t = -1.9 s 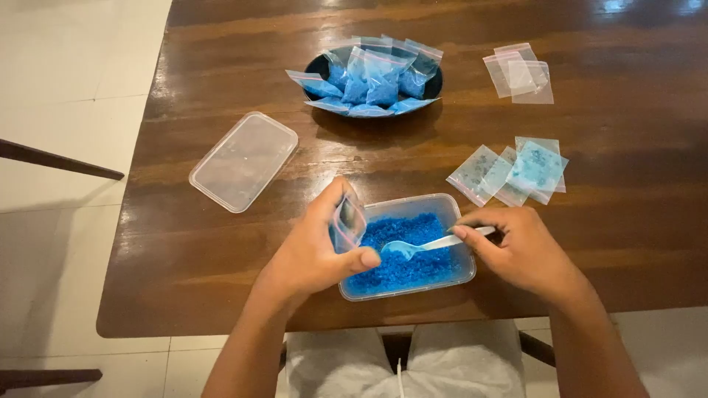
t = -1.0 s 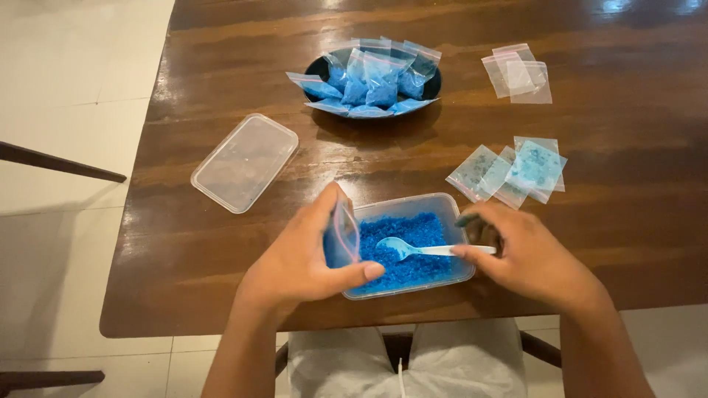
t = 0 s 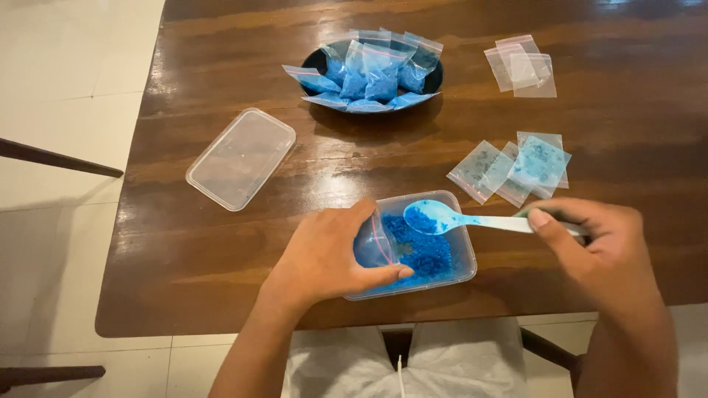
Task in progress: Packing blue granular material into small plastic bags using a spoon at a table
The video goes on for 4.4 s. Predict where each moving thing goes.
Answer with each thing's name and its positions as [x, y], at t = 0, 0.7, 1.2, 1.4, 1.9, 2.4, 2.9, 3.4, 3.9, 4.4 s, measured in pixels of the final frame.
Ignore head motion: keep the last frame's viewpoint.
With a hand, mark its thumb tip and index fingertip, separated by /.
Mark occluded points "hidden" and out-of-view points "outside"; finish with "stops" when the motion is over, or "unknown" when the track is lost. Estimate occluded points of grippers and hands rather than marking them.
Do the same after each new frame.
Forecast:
white plastic spoon: [482, 221] [439, 273] [439, 282] [439, 277] [485, 230] [429, 251] [428, 243] [426, 242] [445, 231] [469, 238]
small clear zip bag: [374, 243] [394, 269] [402, 279] [400, 279] [370, 250] [345, 242] [352, 245] [354, 245] [363, 249] [380, 250]
left hand: [411, 274]/[371, 237] [433, 303]/[384, 272] [443, 317]/[389, 281] [439, 313]/[402, 284] [406, 278]/[373, 259] [383, 265]/[353, 242] [392, 269]/[359, 246] [394, 271]/[360, 247] [402, 282]/[375, 251] [416, 279]/[374, 252]
right hand: [532, 216]/[524, 211] [475, 285]/[460, 271] [476, 287]/[467, 287] [477, 284]/[469, 279] [540, 222]/[533, 220] [451, 241]/[438, 237] [454, 230]/[438, 229] [451, 230]/[435, 231] [466, 218]/[458, 214] [507, 227]/[499, 220]

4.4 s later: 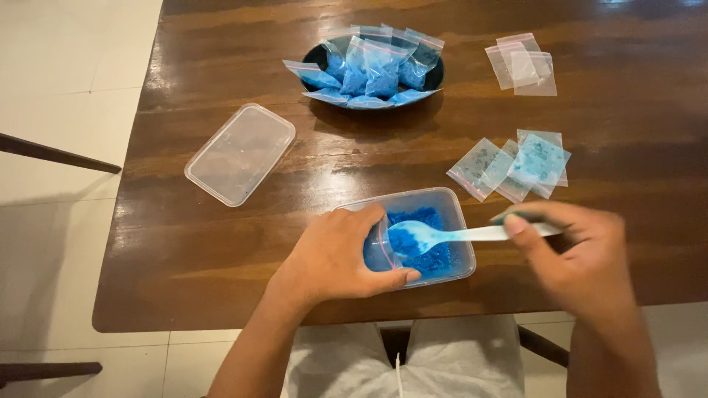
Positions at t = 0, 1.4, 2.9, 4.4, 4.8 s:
white plastic spoon: [469, 234] [452, 246] [476, 230] [447, 226] [487, 223]
small clear zip bag: [379, 247] [383, 258] [352, 259] [359, 244] [382, 245]
left hand: [416, 276]/[374, 248] [424, 296]/[380, 265] [354, 220]/[373, 267] [397, 274]/[355, 238] [419, 279]/[374, 242]
right hand: [506, 224]/[499, 217] [492, 246]/[484, 239] [528, 219]/[520, 218] [478, 212]/[466, 202] [542, 209]/[538, 198]

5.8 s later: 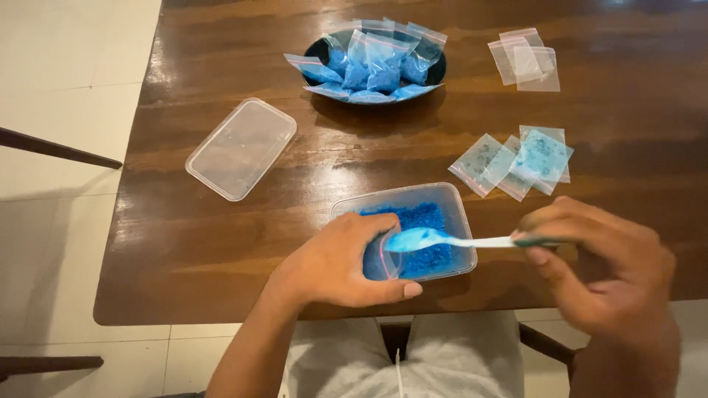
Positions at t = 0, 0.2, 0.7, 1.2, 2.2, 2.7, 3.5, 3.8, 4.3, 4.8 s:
white plastic spoon: [473, 243] [485, 219] [437, 228] [434, 227] [420, 236] [420, 236] [450, 221] [424, 236] stops
small clear zip bag: [382, 255] [373, 248] [369, 245] [367, 245] [371, 247] [368, 247] [326, 231] [330, 231] [336, 235] [340, 240]
left hand: [419, 289]/[369, 257] [409, 281]/[371, 255] [406, 275]/[375, 254] [406, 276]/[366, 252] [407, 281]/[369, 253] [406, 280]/[366, 255] [363, 258]/[337, 231] [367, 255]/[345, 227] [378, 268]/[352, 229] [376, 276]/[357, 224]
right hand: [524, 246]/[515, 245] [529, 219]/[524, 213] [460, 217]/[452, 211] [457, 215]/[458, 202] [423, 243]/[403, 226] [451, 221]/[462, 176] [485, 200]/[468, 204] [458, 213]/[446, 213] [461, 203]/[447, 209] [456, 202]/[446, 206]

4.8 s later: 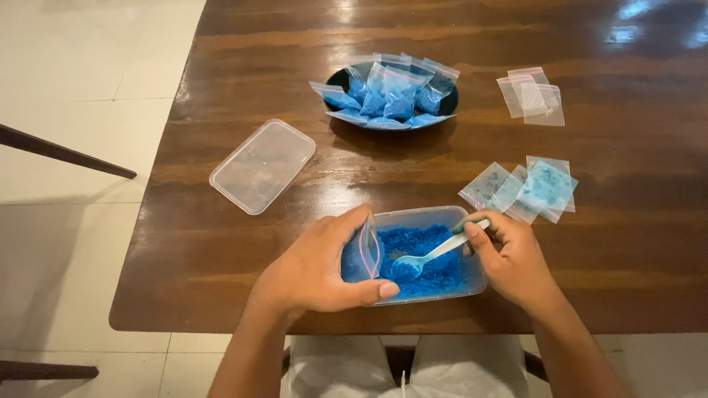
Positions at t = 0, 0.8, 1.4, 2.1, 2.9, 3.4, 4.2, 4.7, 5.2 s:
white plastic spoon: [440, 250] [501, 226] [476, 280] [504, 273] [478, 274] [486, 266] [512, 253] [503, 245] [502, 241]
small clear zip bag: [361, 254] [387, 254] [402, 272] [402, 276] [401, 278] [401, 275] [399, 267] stops
left hand: [395, 288]/[375, 240] [420, 286]/[384, 260] [434, 305]/[402, 278] [441, 307]/[403, 282] [438, 310]/[410, 280] [440, 305]/[400, 280] [436, 298]/[404, 271] [435, 298]/[409, 262] [428, 300]/[393, 268]
right hand: [467, 224]/[457, 228] [562, 203]/[544, 204] [513, 287]/[481, 276] [539, 263]/[514, 272] [527, 259]/[502, 266] [536, 251]/[504, 252] [563, 238]/[528, 233] [564, 229]/[533, 222] [570, 225]/[536, 225]

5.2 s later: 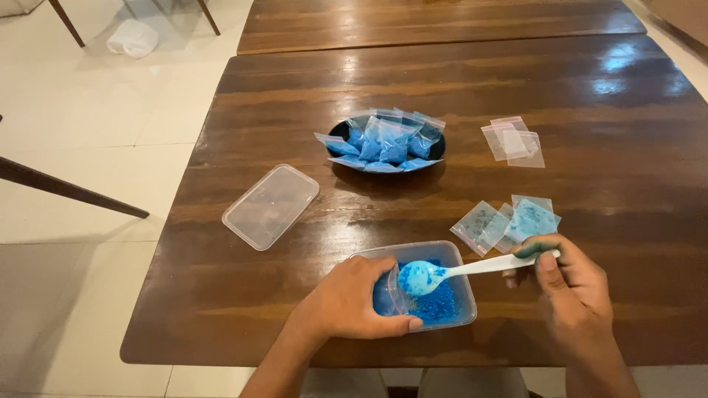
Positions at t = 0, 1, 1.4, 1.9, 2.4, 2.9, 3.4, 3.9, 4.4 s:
white plastic spoon: [476, 268] [485, 265] [472, 267] [482, 267] [479, 271] [477, 270] [475, 269] [483, 260] [443, 270]
left hand: [419, 326]/[388, 297] [417, 328]/[393, 293] [419, 329]/[398, 292] [416, 326]/[385, 295] [413, 321]/[392, 289] [414, 319]/[388, 286] [416, 324]/[388, 292] [413, 320]/[394, 278] [409, 318]/[391, 290]
right hand: [542, 255]/[516, 256] [555, 250]/[530, 248] [535, 251]/[511, 252] [544, 248]/[522, 255] [537, 250]/[518, 261] [538, 252]/[519, 262] [536, 254]/[515, 260] [545, 244]/[521, 246] [486, 241]/[511, 192]

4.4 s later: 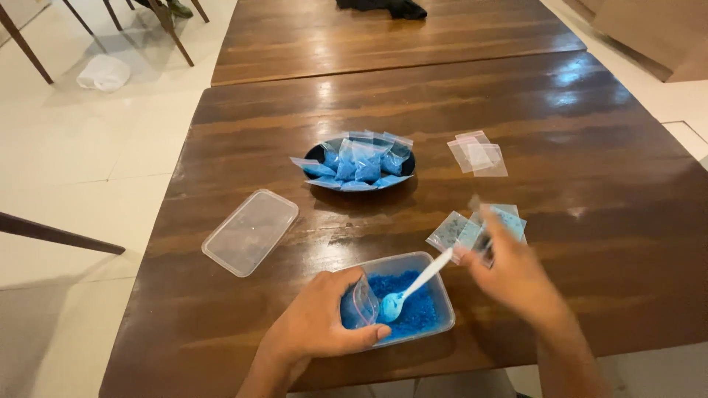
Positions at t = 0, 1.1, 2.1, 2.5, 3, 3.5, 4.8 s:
white plastic spoon: [420, 281] [408, 293] hidden hidden hidden hidden hidden
small clear zip bag: [358, 305] [302, 312] [385, 295] [386, 294] [385, 300] [388, 313] [394, 313]
left hand: [388, 329]/[371, 304] [322, 316]/[312, 305] [387, 299]/[379, 282] [386, 293]/[393, 284] [385, 294]/[381, 297] [372, 297]/[373, 299] [368, 288]/[375, 289]
right hand: [457, 250]/[476, 202] [424, 291]/[426, 278] [399, 289]/[392, 287] [396, 286]/[392, 298] [400, 288]/[391, 290] [408, 302]/[401, 305] [415, 303]/[400, 292]

